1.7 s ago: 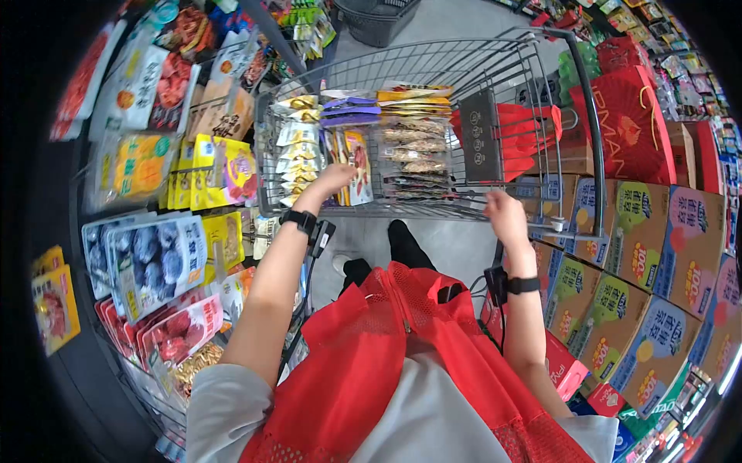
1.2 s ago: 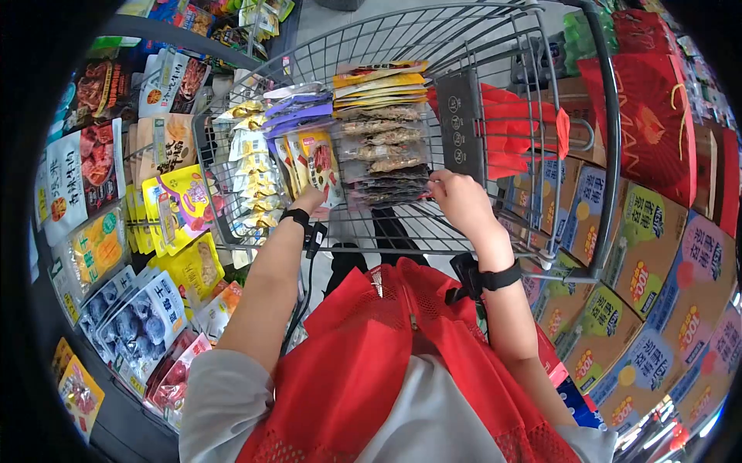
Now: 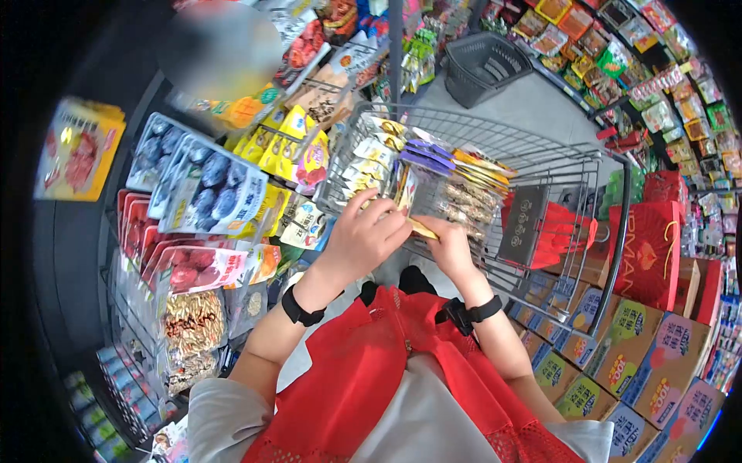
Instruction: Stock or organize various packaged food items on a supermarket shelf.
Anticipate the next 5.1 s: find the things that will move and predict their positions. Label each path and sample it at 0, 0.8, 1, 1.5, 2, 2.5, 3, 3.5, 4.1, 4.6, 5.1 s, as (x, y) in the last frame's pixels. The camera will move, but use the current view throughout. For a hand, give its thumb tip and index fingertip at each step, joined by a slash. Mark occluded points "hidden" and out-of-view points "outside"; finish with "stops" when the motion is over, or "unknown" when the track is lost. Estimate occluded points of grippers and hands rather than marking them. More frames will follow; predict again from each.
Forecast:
white and yellow sesame pork jerky pouch: (413, 225) (197, 303) (177, 307) (131, 216) (117, 261) (94, 226) (94, 182) (87, 158) stops
left hand: (395, 228)/(404, 221) (214, 364)/(199, 336) (198, 369)/(186, 351) unknown
right hand: (421, 230)/(416, 215) (222, 349)/(219, 333) (205, 369)/(194, 343) (147, 287)/(143, 267) (101, 254)/(118, 249) (68, 235)/(83, 230) (76, 177)/(92, 179) (89, 165)/(100, 158) (302, 223)/(298, 217) (453, 289)/(460, 277) (530, 241)/(535, 233)

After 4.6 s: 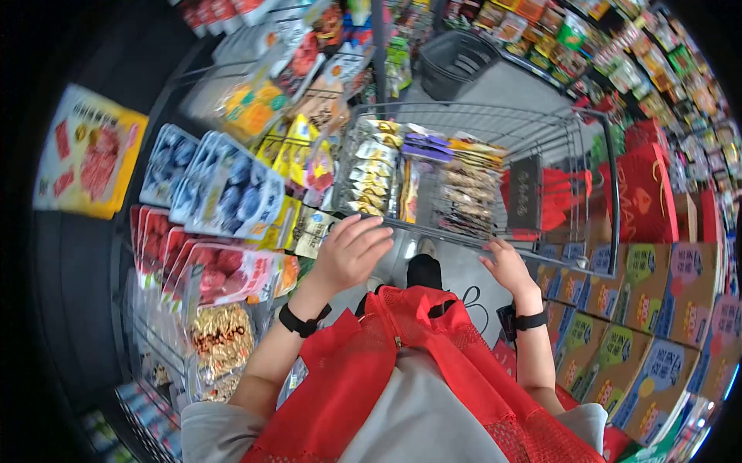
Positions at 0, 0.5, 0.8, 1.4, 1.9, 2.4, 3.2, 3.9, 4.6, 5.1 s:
clear bag of white sunflower seeds: (467, 197) (467, 197) (480, 201) (509, 173) (429, 172) (279, 357) outside outside outside outside
left hand: (378, 247)/(388, 239) (468, 169)/(473, 165) (471, 174)/(473, 170) (510, 154)/(513, 154) (404, 146)/(378, 116) (326, 432)/(308, 409) outside unknown
right hand: (483, 256)/(487, 244) (539, 204)/(542, 197) (542, 171)/(542, 165) (534, 176)/(542, 156) (474, 181)/(469, 174) (337, 410)/(315, 389) outside outside outside outside

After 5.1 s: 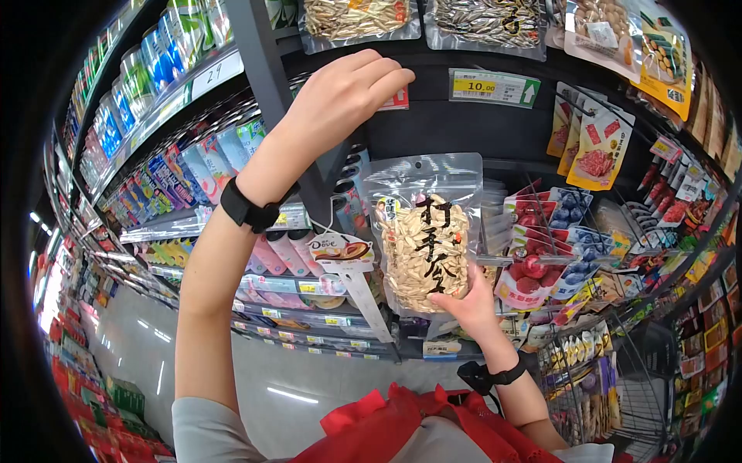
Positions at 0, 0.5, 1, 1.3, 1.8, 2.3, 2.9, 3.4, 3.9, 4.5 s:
clear bag of white sunflower seeds: (425, 235) (418, 204) (393, 173) (394, 172) (405, 136) (408, 133) (397, 102) stops
pink 6.90 price tag holder: (388, 98) (374, 83) (375, 83) (370, 100) (373, 94) stops
left hand: (378, 91)/(403, 70) (354, 94)/(370, 66) (350, 78)/(357, 67) (342, 111)/(354, 83) (291, 206)/(297, 181) (318, 279)/(327, 257) (542, 335)/(563, 329) (625, 394)/(633, 393) (634, 386)/(635, 385) (617, 390)/(620, 391)
right hand: (432, 293)/(449, 258) (425, 266)/(443, 231) (390, 233)/(408, 198) (381, 222)/(399, 190) (391, 155)/(401, 145) (416, 134)/(419, 141) (632, 314)/(626, 310) outside (640, 443)/(639, 442) (648, 412)/(647, 412)

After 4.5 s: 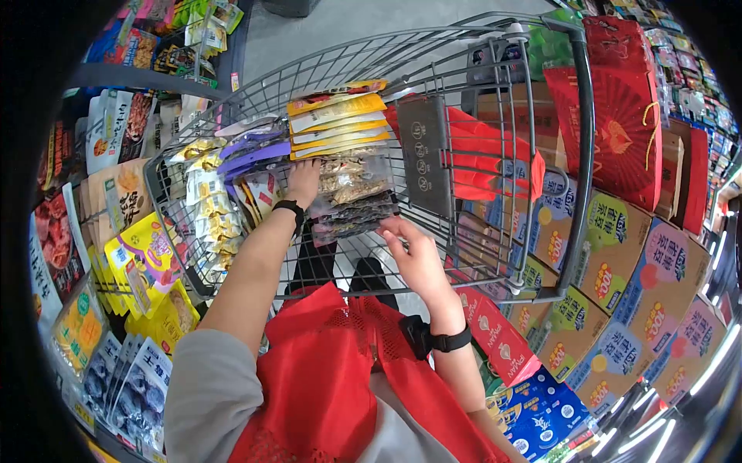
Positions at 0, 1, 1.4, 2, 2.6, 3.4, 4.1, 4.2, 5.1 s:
clear bag of white sunflower seeds: (352, 185) (354, 358) outside outside outside outside outside outside outside
left hand: (312, 171)/(316, 160) (372, 458)/(361, 435) outside outside outside outside stops
right hand: (387, 233)/(386, 222) (431, 453)/(419, 426) outside outside outside outside outside outside outside

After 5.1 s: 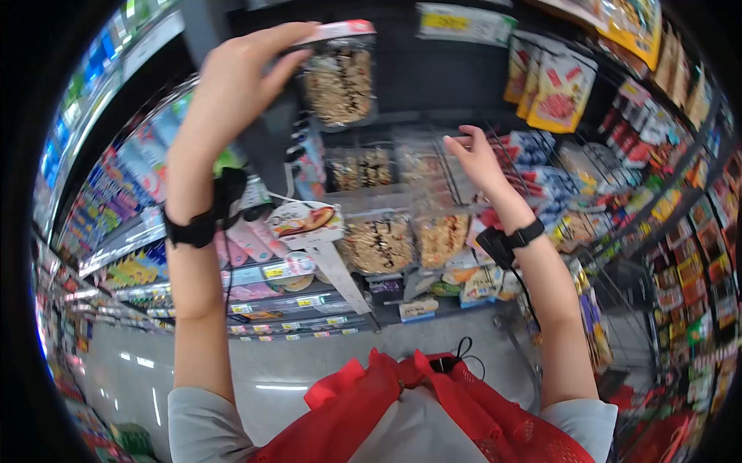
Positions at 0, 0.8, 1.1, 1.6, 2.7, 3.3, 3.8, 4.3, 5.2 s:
white and yellow plain pork jerky pouch: hidden (618, 336) (618, 336) (618, 336) (618, 336) (618, 336) (618, 336) (609, 359) (618, 325)
pink 6.90 price tag holder: (333, 30) (277, 20) (294, 10) (302, 18) hidden hidden hidden hidden hidden
left hand: (296, 49)/(314, 22) (284, 26)/outside (309, 18)/outside (305, 29)/(312, 5) (409, 134)/(410, 93) (562, 338)/(575, 333) (589, 341)/(591, 340) (599, 344)/(598, 343) (591, 321)/(595, 327)
right hand: (445, 139)/(464, 127) (587, 363)/(590, 361) (586, 351)/(587, 355) (571, 359)/(572, 367) (508, 376)/(511, 383) (572, 398)/(571, 398) (599, 375)/(597, 374) (594, 381)/(593, 381) (620, 339)/(617, 335)

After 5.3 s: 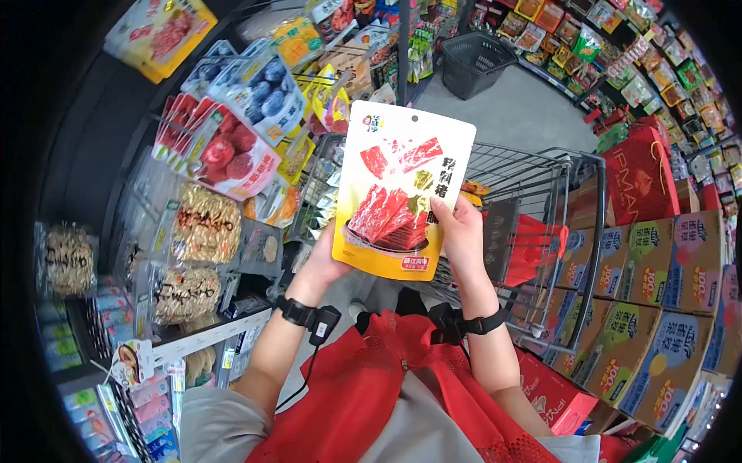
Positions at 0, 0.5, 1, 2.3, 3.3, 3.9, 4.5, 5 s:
white and yellow plain pork jerky pouch: (401, 191) (288, 264) (208, 291) (178, 158) (237, 210) (159, 137) (131, 139) (128, 134)
left hand: (352, 208)/(376, 204) (239, 369)/(236, 345) (186, 391)/(183, 376) unknown
right hand: (433, 197)/(427, 191) (257, 337)/(251, 322) (199, 385)/(199, 373) (164, 194)/(172, 192) (253, 222)/(259, 221) (143, 163)/(153, 159) (105, 168)/(112, 162) (108, 137)/(114, 145)

